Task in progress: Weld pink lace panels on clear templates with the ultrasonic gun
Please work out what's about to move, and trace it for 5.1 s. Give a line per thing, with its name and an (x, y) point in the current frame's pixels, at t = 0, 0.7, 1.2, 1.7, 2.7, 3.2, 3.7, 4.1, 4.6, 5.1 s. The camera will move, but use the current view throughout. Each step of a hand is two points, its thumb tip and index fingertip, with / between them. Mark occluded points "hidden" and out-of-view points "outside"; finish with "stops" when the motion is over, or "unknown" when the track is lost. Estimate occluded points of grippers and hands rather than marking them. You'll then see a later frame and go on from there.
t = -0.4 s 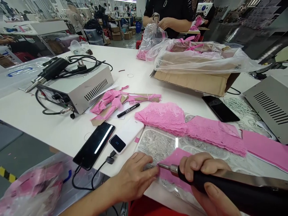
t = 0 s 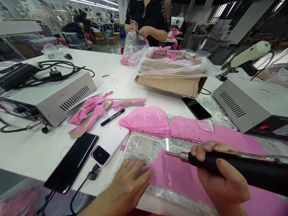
black ultrasonic welding gun: (238, 170) outside outside outside outside outside outside outside outside outside
left hand: (146, 178)/(153, 172) (172, 178)/(181, 170) (187, 185)/(197, 169) (190, 186)/(201, 171) (194, 185)/(205, 171) (196, 186)/(206, 171) (198, 186)/(207, 172) stops
right hand: (215, 158)/(216, 151) (265, 163)/(269, 155) outside/(287, 173) outside outside outside outside outside outside outside

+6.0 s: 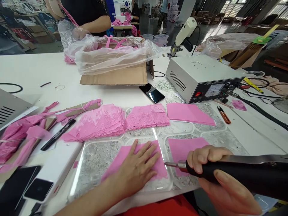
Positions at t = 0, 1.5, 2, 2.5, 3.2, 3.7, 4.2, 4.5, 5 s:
black ultrasonic welding gun: (241, 174) (189, 146) (178, 144) (163, 145) (160, 146) (156, 146) (142, 146) (141, 146) (132, 154)
left hand: (155, 169)/(159, 154) (112, 174)/(121, 161) (113, 176)/(121, 163) (109, 187)/(118, 173) (110, 187)/(119, 172) (110, 187)/(118, 173) (108, 196)/(115, 182) (108, 197)/(115, 184) (102, 204)/(112, 187)
right hand: (219, 170)/(213, 163) (169, 141)/(170, 136) (162, 139)/(165, 135) (148, 139)/(149, 136) (148, 141)/(148, 137) (143, 142)/(145, 139) (129, 141)/(130, 137) (128, 142)/(130, 139) (123, 152)/(126, 147)

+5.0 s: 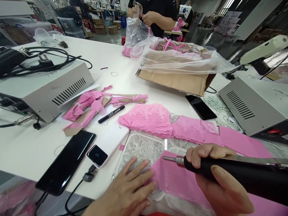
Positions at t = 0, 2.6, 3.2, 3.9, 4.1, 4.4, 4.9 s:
black ultrasonic welding gun: (238, 174) hidden outside outside outside outside outside
left hand: (143, 195)/(157, 185) (186, 195)/(204, 196) outside outside/(246, 199) outside/(243, 198) outside/(242, 198) outside/(242, 197)

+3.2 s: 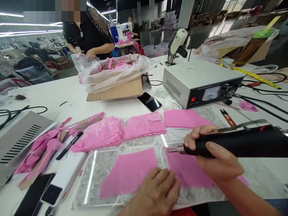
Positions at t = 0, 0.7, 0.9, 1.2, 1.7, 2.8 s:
black ultrasonic welding gun: (234, 144) (223, 139) (221, 137) (220, 136) (219, 136) outside
left hand: (177, 189)/(180, 184) (181, 190)/(179, 169) (181, 191)/(179, 169) (181, 191)/(179, 169) (181, 190)/(179, 169) (169, 179)/(174, 168)
right hand: (206, 140)/(203, 135) (198, 137)/(195, 132) (197, 137)/(194, 131) (196, 137)/(193, 131) (191, 137)/(191, 134) (267, 140)/(266, 134)

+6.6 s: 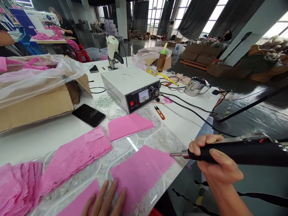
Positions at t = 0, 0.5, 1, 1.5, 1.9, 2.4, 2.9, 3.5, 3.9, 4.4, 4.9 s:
black ultrasonic welding gun: (236, 152) (221, 155) (179, 148) (175, 147) (169, 150) (159, 153) (150, 161) (140, 176) (143, 181) (150, 195) (153, 195)
right hand: (212, 149)/(210, 144) (209, 149)/(209, 148) (163, 147)/(162, 142) (159, 146)/(159, 141) (156, 149)/(156, 144) (144, 154)/(144, 148) (138, 161)/(140, 153) (126, 179)/(125, 171) (128, 182)/(128, 175) (133, 202)/(133, 193) (135, 198)/(133, 191)

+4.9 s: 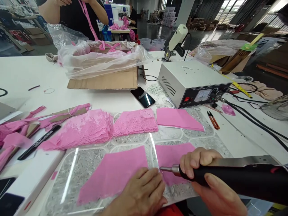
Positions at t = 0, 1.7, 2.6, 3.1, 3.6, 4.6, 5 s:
black ultrasonic welding gun: (234, 179) outside stops
pink lace panel: (115, 174) (115, 174) hidden hidden (121, 177) (109, 140) (116, 136)
pink lace panel: (178, 160) (142, 167) (120, 176) (122, 178) (115, 183) (91, 153) (102, 153)
left hand: (169, 196)/(166, 184) (115, 161)/(119, 164) (77, 197)/(84, 200) (76, 214)/(81, 210) (60, 173)/(61, 179) (59, 106)/(38, 109) (98, 109)/(80, 105)
right hand: (211, 171)/(206, 166) (175, 191)/(171, 182) (151, 190)/(142, 193) (148, 199)/(142, 195) (141, 162)/(147, 170) (121, 162)/(103, 175) (117, 169)/(120, 154)

